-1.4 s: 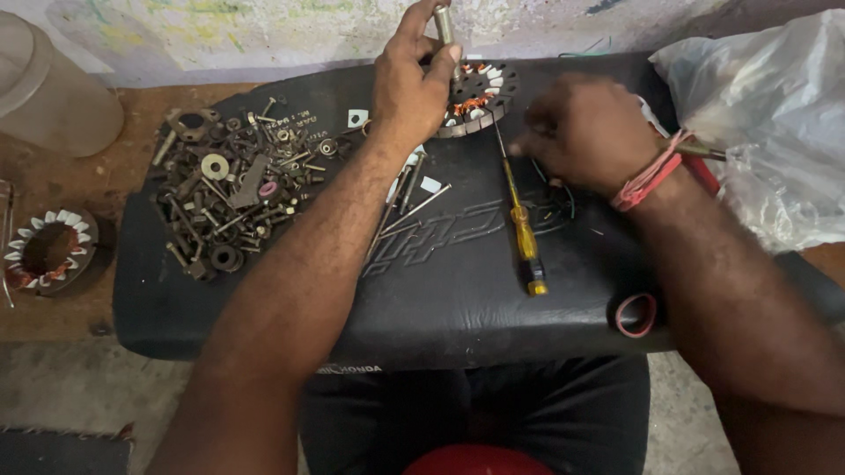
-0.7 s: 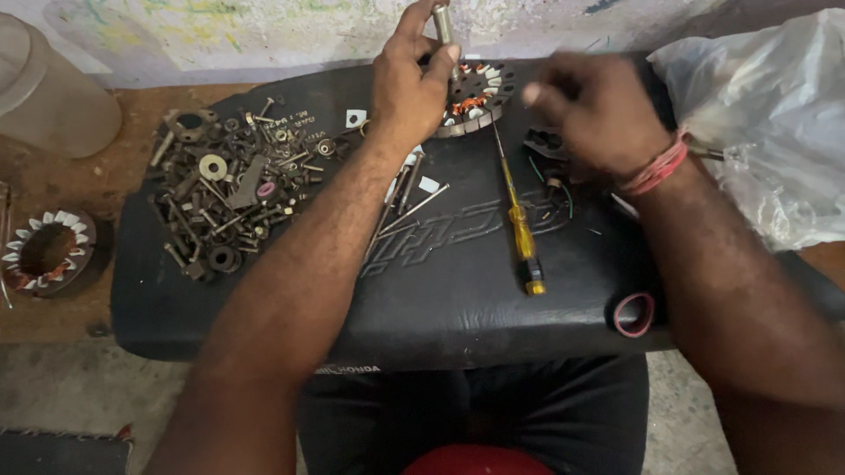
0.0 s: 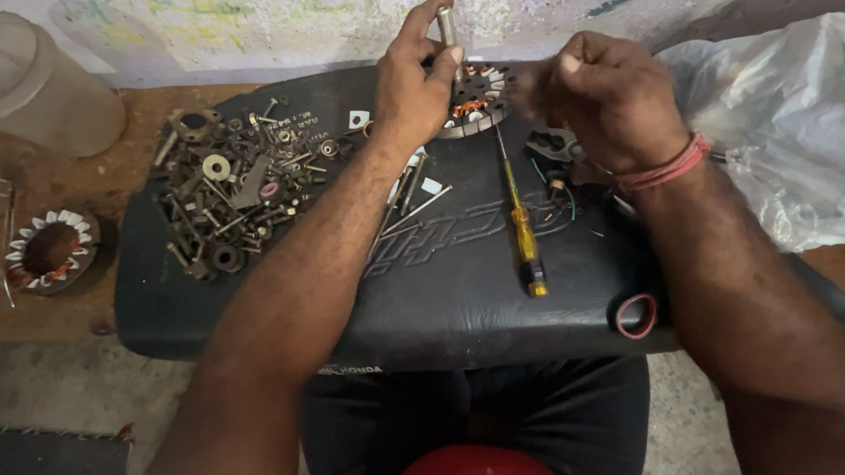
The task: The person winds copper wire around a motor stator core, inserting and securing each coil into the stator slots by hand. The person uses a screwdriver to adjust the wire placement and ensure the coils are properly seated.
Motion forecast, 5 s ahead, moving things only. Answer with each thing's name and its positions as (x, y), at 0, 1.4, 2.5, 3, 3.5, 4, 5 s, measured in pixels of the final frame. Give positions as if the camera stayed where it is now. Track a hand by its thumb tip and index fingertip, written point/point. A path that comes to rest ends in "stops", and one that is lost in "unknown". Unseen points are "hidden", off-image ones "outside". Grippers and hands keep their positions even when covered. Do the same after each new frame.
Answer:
motor stator core with steel shaft: (469, 99) (475, 100) (473, 100) (473, 101) (473, 101) (472, 101) (450, 41)
bundle of copper wire: (531, 95) hidden hidden hidden (512, 100) (520, 99) (534, 98)
left hand: (456, 56)/(441, 1) (462, 56)/outside (463, 56)/outside (463, 54)/outside (463, 56)/outside (461, 58)/(447, 0) (546, 152)/(545, 41)
right hand: (568, 64)/(562, 81) (512, 165)/(517, 142) (519, 121)/(522, 133) (525, 115)/(536, 108) (527, 112)/(536, 125) (511, 153)/(513, 135) (542, 130)/(512, 107)

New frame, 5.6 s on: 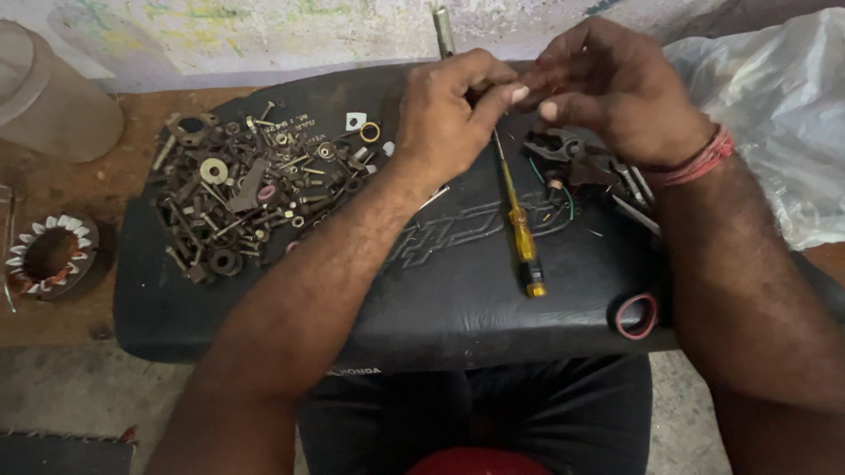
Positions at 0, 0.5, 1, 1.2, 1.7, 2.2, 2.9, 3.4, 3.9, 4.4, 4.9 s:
bundle of copper wire: (531, 92) (546, 84) (524, 87) (500, 80) (515, 84) (526, 83) (512, 78) (498, 79) (532, 89) (492, 77) (502, 89)
left hand: (517, 91)/(508, 85) (521, 97)/(528, 75) (545, 112)/(525, 65) (511, 88)/(502, 57) (512, 97)/(510, 60) (524, 103)/(526, 58) (521, 86)/(516, 57) (507, 84)/(489, 86) (545, 129)/(523, 74) (503, 85)/(471, 85) (511, 93)/(505, 67)
right hand: (550, 108)/(551, 72) (528, 112)/(556, 78) (519, 97)/(543, 60) (530, 128)/(530, 47) (503, 129)/(517, 55) (525, 106)/(544, 89) (522, 110)/(535, 101) (518, 118)/(510, 64) (548, 73)/(549, 68) (546, 104)/(553, 34) (523, 109)/(534, 98)

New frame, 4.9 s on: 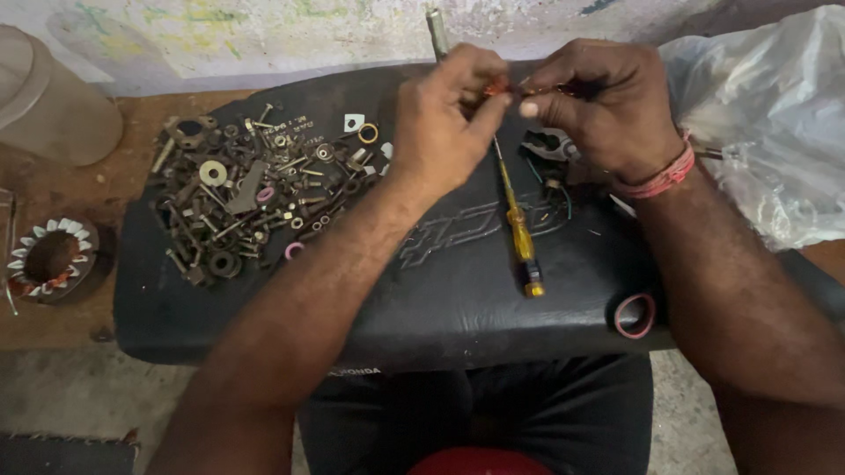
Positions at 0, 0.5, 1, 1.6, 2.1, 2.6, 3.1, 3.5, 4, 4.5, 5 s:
bundle of copper wire: (500, 88) (509, 96) hidden hidden hidden (515, 99) (514, 94) (505, 89) (527, 100) (507, 103) (516, 93)
left hand: (509, 93)/(503, 67) (522, 96)/(517, 78) (494, 99)/(500, 84) (509, 88)/(507, 78) (514, 99)/(509, 89) (511, 101)/(498, 94) (507, 91)/(505, 87) (503, 83)/(492, 79) (516, 95)/(511, 69) (494, 83)/(489, 67) (505, 98)/(512, 50)
right hand: (521, 108)/(532, 97) (514, 100)/(545, 69) (494, 142)/(480, 90) (509, 109)/(509, 65) (516, 111)/(537, 100) (514, 122)/(521, 104) (515, 119)/(525, 113) (522, 113)/(526, 86) (501, 118)/(522, 83) (494, 155)/(507, 72) (511, 109)/(514, 67)

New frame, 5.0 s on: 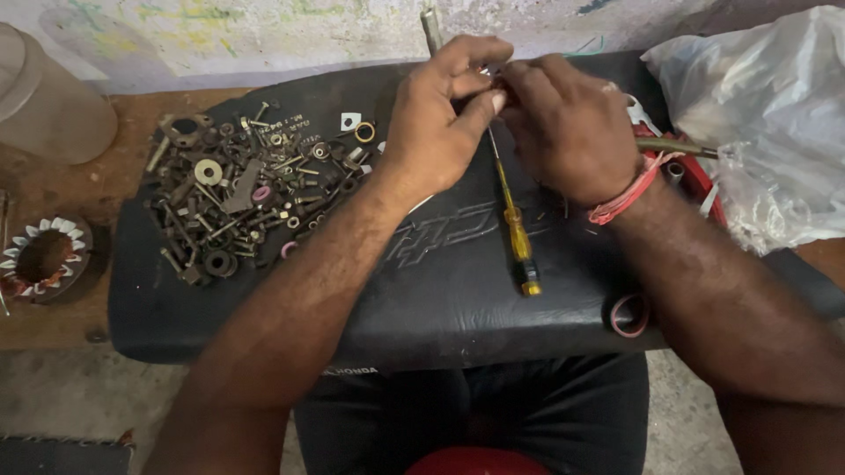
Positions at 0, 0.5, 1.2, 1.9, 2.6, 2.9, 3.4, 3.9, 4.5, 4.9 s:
motor stator core with steel shaft: (433, 40) (433, 40) (433, 40) (487, 94) (462, 101) stops
bundle of copper wire: (510, 92) (519, 82) (517, 86) hidden hidden hidden hidden (521, 143) (535, 134) (538, 128)
left hand: (500, 98)/(505, 50) (497, 91)/(511, 66) (507, 85)/(508, 79) (477, 62)/(475, 59) (445, 51)/outside (449, 49)/outside (449, 50)/outside (449, 50)/outside (448, 50)/outside (449, 49)/outside
right hand: (505, 109)/(507, 67) (512, 90)/(523, 67) (501, 101)/(520, 67) (516, 86)/(524, 86) (548, 133)/(537, 116) (491, 162)/(506, 130) (498, 141)/(502, 127) (516, 99)/(519, 112) (524, 79)/(537, 98) (505, 150)/(512, 129)

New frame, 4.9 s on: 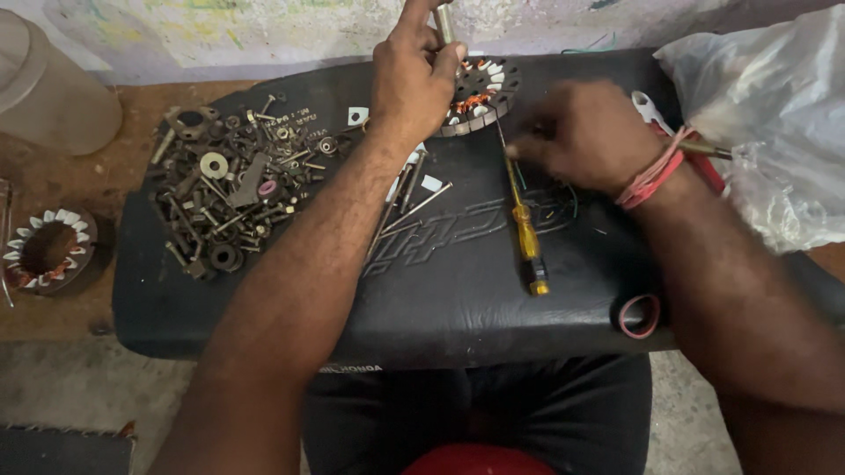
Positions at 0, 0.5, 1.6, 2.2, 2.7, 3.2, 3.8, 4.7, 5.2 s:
bundle of copper wire: (547, 127) (552, 117) (544, 111) (533, 169) (538, 151) (543, 132) (542, 134) (541, 138) (547, 120)
right hand: (513, 149)/(521, 128) (556, 47)/(544, 73) (537, 65)/(541, 80) (525, 112)/(532, 116) (513, 132)/(524, 105) (542, 88)/(539, 61) (504, 160)/(511, 134) (529, 100)/(550, 94) (519, 120)/(528, 126)

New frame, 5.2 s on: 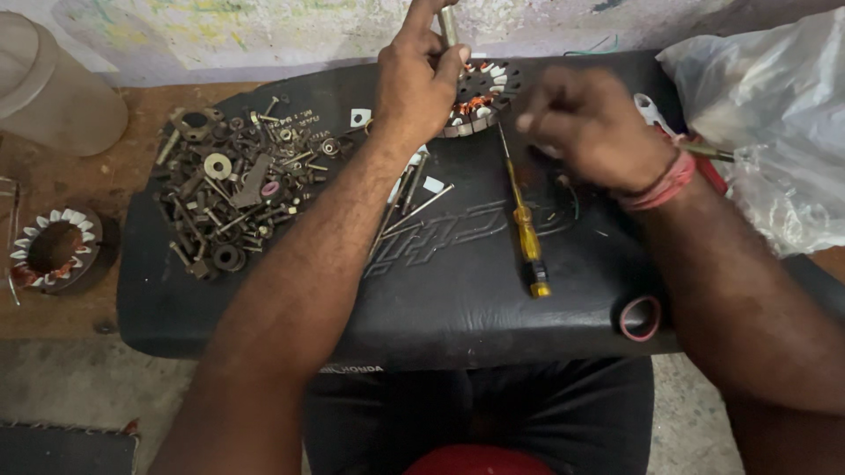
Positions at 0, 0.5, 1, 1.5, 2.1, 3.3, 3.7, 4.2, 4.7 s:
bundle of copper wire: (549, 122) (556, 104) (543, 128) (543, 123) (542, 118) hidden (549, 124) (541, 133) (534, 143)
right hand: (521, 122)/(531, 127) (524, 129)/(530, 113) (561, 69)/(551, 89) (504, 168)/(514, 145) (536, 75)/(545, 89) (504, 157)/(512, 134) (555, 72)/(538, 69) (505, 156)/(509, 132) (539, 85)/(544, 92)

